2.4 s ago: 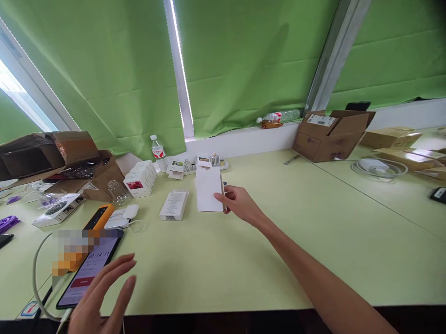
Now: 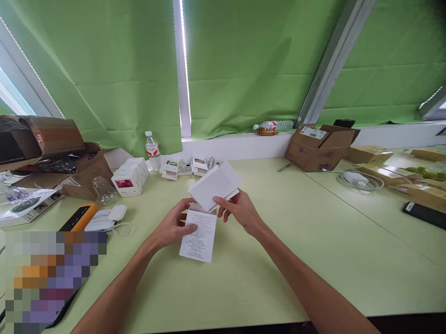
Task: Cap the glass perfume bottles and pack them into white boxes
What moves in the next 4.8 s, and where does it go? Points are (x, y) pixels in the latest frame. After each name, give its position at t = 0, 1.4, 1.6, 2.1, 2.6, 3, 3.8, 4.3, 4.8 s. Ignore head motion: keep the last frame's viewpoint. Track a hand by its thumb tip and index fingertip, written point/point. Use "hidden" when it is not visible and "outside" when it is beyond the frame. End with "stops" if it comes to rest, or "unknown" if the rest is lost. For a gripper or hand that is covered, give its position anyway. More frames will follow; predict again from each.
white printed outer box: (199, 236) (193, 226) (194, 227) (193, 226) (195, 227) (197, 227) stops
white cardboard inner tray: (215, 186) (211, 189) (211, 190) (211, 189) (212, 191) (212, 194) (210, 194) (207, 201) (204, 202)
left hand: (198, 226)/(199, 205) (193, 212)/(189, 198) (193, 213)/(191, 199) (192, 213)/(188, 202) (193, 215)/(191, 201) stops

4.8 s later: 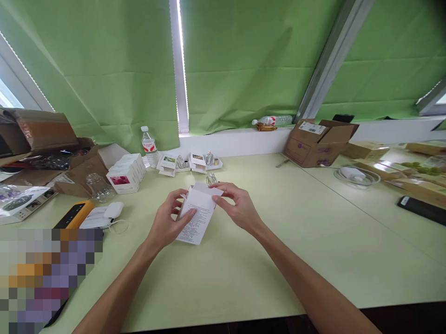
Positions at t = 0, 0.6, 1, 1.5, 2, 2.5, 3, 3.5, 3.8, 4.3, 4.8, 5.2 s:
white printed outer box: (195, 221) (194, 219) (193, 219) (194, 218) (193, 216) (184, 211) (185, 211) (186, 210) (185, 208) (179, 201) stops
left hand: (194, 210)/(188, 195) (193, 209)/(187, 193) (193, 209)/(187, 192) (192, 209)/(187, 193) (190, 208)/(184, 188) (183, 200)/(170, 186) (180, 202)/(169, 191) (193, 216)/(180, 196) (191, 214)/(181, 196) (181, 209)/(179, 197) stops
right hand: (215, 197)/(209, 194) (211, 204)/(206, 204) (210, 206)/(204, 205) (211, 202)/(203, 207) (210, 203)/(203, 201) (215, 198)/(210, 202) (214, 203)/(210, 207) (221, 197)/(217, 198) (225, 195)/(222, 189) (226, 193)/(223, 185) (221, 189)/(216, 183) (227, 191)/(222, 185)

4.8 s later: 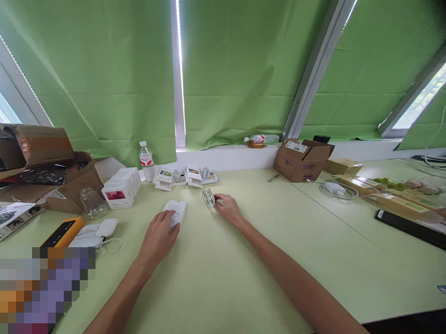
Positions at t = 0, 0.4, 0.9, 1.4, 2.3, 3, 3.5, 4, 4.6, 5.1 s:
small metallic bottle cap: (215, 199) (220, 200) (222, 200) (225, 201) (232, 199) stops
left hand: (176, 223)/(176, 213) (177, 223)/(176, 213) (177, 223)/(176, 214) (177, 223)/(176, 214) (185, 223)/(187, 217) (196, 230)/(199, 226) (198, 231)/(199, 226) (210, 217)/(202, 202) (210, 214)/(204, 201) (206, 214)/(200, 201)
right hand: (218, 204)/(212, 197) (223, 205)/(218, 199) (226, 208)/(218, 207) (225, 203)/(220, 194) (221, 206)/(218, 204) (217, 206)/(216, 210) (220, 204)/(219, 206) (217, 200)/(216, 203) (213, 201)/(213, 205) (212, 202)/(212, 206)

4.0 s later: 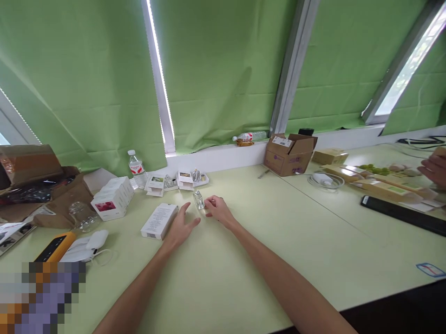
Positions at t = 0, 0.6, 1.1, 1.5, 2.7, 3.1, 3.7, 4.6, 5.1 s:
round glass perfume bottle: (199, 200) (195, 202) (193, 206) (193, 206) (192, 209) (192, 210) (194, 211) stops

